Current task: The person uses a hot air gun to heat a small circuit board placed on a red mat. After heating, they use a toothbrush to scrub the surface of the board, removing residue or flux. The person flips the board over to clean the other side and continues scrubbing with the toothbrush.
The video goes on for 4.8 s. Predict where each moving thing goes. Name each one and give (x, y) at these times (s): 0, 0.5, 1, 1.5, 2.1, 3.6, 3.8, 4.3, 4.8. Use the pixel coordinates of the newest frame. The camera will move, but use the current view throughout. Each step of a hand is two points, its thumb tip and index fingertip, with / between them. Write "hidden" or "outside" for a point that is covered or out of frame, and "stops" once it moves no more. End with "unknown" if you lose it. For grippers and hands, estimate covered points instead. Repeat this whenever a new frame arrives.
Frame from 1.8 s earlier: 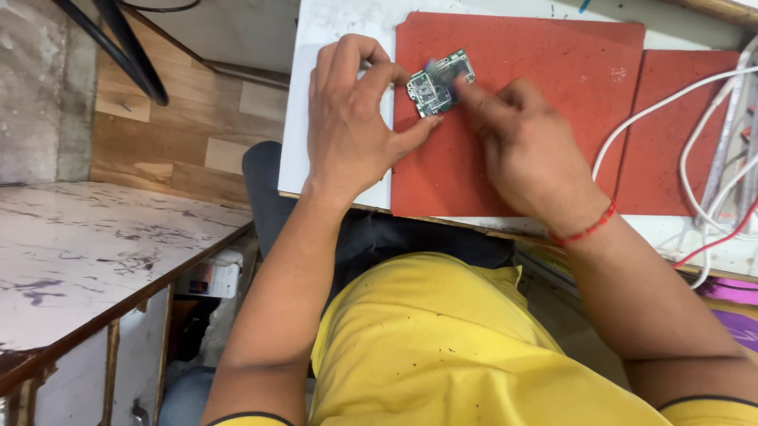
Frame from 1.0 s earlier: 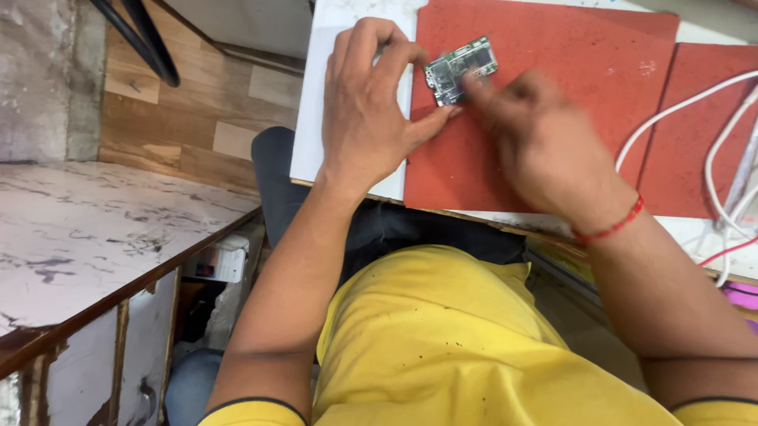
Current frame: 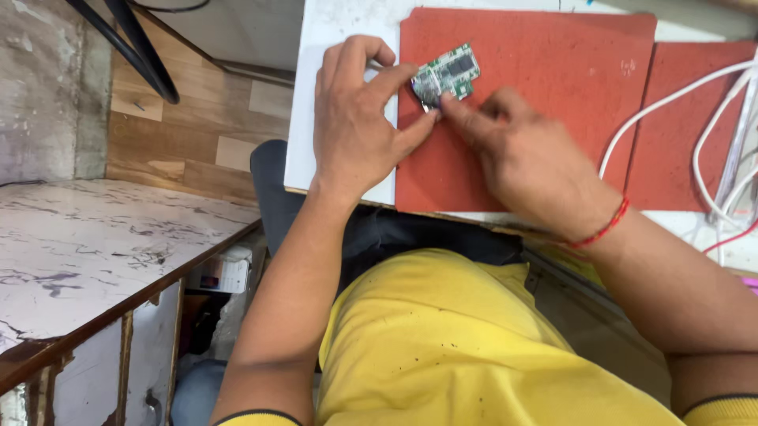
purple toothbrush: (441, 99) (443, 88) (454, 88) (454, 92) (434, 97) (483, 66) (473, 65) (468, 86) (479, 119)
small green circuit board: (445, 75) (446, 72) (450, 69) (444, 77) (448, 81) (449, 86) (444, 85) (461, 63) (461, 63)
left hand: (432, 115)/(410, 74) (432, 114)/(408, 64) (441, 118)/(412, 61) (429, 117)/(409, 72) (435, 116)/(411, 59) (439, 120)/(415, 75) (436, 119)/(413, 76) (474, 126)/(461, 84) (473, 136)/(473, 156)
right hand: (488, 139)/(444, 98) (490, 124)/(449, 84) (496, 128)/(462, 86) (497, 126)/(452, 84) (478, 132)/(440, 95) (509, 99)/(490, 48) (514, 105)/(481, 53) (470, 128)/(479, 77) (491, 129)/(474, 78)

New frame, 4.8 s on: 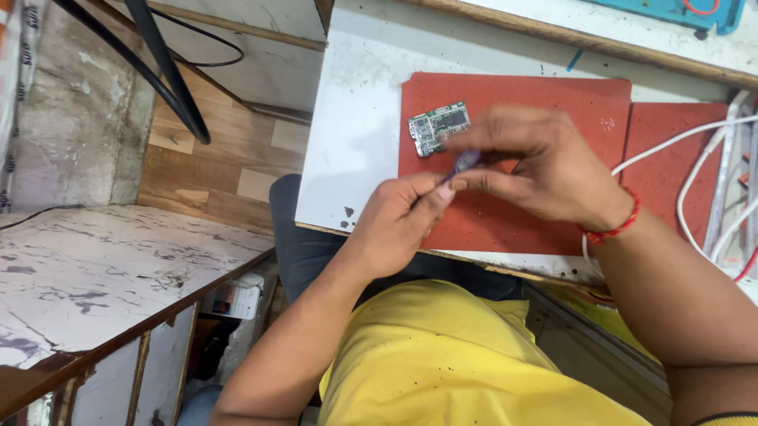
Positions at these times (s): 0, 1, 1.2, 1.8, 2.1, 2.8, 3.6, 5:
purple toothbrush: (452, 173) (431, 161) (431, 161) (414, 155) (402, 159) (384, 142) (404, 153) (420, 165)
left hand: (448, 187)/(451, 204) (399, 181)/(413, 152) (397, 185)/(414, 152) (401, 181)/(411, 154) (382, 181)/(394, 157) (376, 183)/(392, 162) (395, 173)/(403, 157) (397, 185)/(410, 163)
right hand: (461, 183)/(443, 140) (472, 140)/(470, 106) (471, 141)/(468, 108) (460, 147)/(453, 107) (465, 139)/(454, 104) (465, 133)/(454, 102) (472, 140)/(465, 114) (464, 154)/(461, 105)

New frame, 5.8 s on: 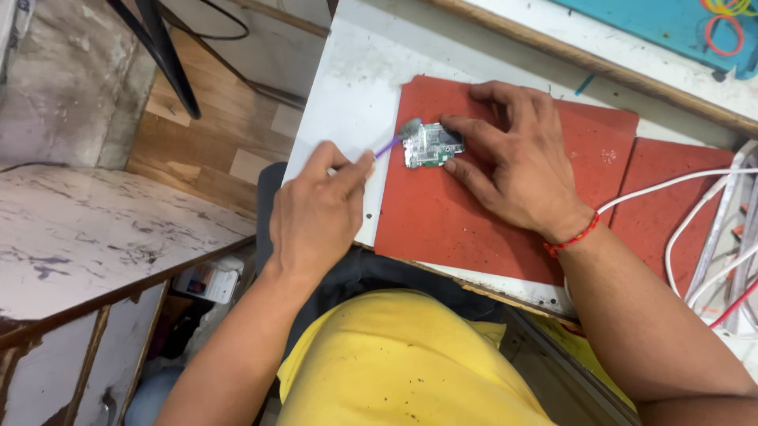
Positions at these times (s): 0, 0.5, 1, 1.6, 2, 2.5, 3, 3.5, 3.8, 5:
purple toothbrush: (380, 153) (393, 169) (391, 169) (403, 160) (403, 155) (385, 168) (379, 158) (372, 150) (383, 159) (400, 168)
left hand: (364, 187)/(381, 168) (364, 189)/(379, 167) (363, 186)/(381, 165) (387, 186)/(400, 167) (385, 184)/(401, 165) (356, 186)/(374, 165) (363, 186)/(376, 167) (357, 190)/(375, 169) (366, 188)/(381, 168) (368, 183)/(387, 163)

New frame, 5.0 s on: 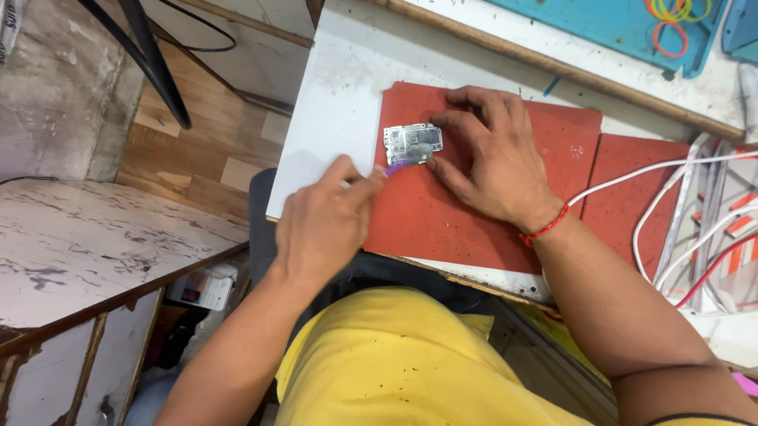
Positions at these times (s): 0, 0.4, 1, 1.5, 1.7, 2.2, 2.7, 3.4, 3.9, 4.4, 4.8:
purple toothbrush: (390, 170) (380, 166) (377, 162) (391, 170) (401, 162) (381, 169) (356, 156) (361, 145) (361, 148) (384, 178) (357, 154)
left hand: (361, 185)/(378, 166) (352, 187)/(372, 166) (356, 192)/(371, 172) (369, 189)/(381, 171) (383, 184)/(396, 168) (363, 188)/(373, 170) (342, 193)/(358, 173) (351, 185)/(365, 164) (342, 186)/(361, 165) (362, 194)/(374, 180) (344, 182)/(357, 163)
right hand: (436, 163)/(437, 119) (437, 162)/(439, 117) (438, 163)/(439, 118) (435, 168)/(437, 126) (434, 168)/(440, 124) (436, 168)/(445, 124) (438, 170)/(446, 131) (437, 163)/(442, 120) (439, 167)/(445, 127) stops

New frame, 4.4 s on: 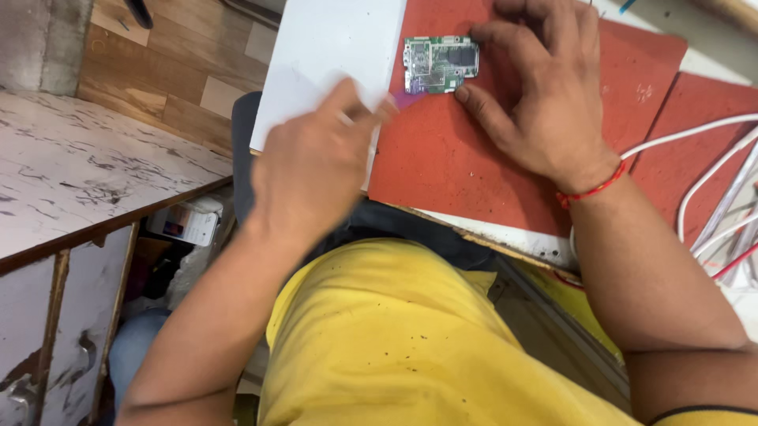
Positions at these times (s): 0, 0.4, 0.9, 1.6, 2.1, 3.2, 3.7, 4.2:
purple toothbrush: (400, 102) (367, 67) (379, 71) (376, 72) (387, 64) (384, 78) (378, 74) (374, 72)
left hand: (371, 123)/(387, 105) (348, 105)/(367, 79) (361, 114)/(382, 88) (356, 115)/(375, 90) (367, 108)/(388, 82) (355, 110)/(372, 84) stops

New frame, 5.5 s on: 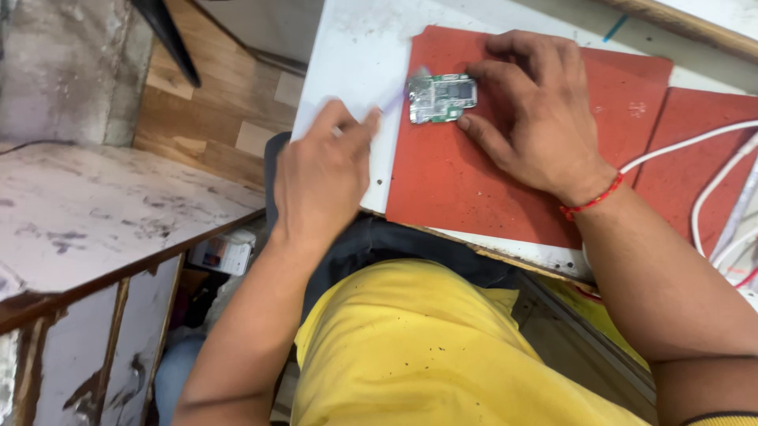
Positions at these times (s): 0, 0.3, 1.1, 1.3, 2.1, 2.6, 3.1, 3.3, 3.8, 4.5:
purple toothbrush: (388, 105) (423, 126) (412, 105) (425, 130) (400, 120) (400, 116) (393, 108) (409, 126) (385, 113) (398, 135)
small green circuit board: (442, 98) (441, 97) (444, 92) (443, 93) (440, 99) (435, 99) (436, 98) (436, 97) (437, 98) (429, 117)
left hand: (371, 150)/(389, 124) (395, 143)/(409, 122) (391, 137)/(411, 112) (394, 147)/(414, 126) (375, 143)/(390, 119) (377, 140)/(392, 116) (371, 135)/(385, 108) (376, 152)/(395, 124) (363, 145)/(377, 116) (405, 156)/(427, 151)
right hand: (467, 121)/(476, 76) (466, 124)/(478, 75) (468, 121)/(478, 66) (469, 123)/(478, 71) (475, 114)/(477, 84) (474, 117)/(477, 84) (473, 115)/(474, 82) (474, 115)/(477, 82) (475, 115)/(478, 85) (450, 163)/(453, 150)

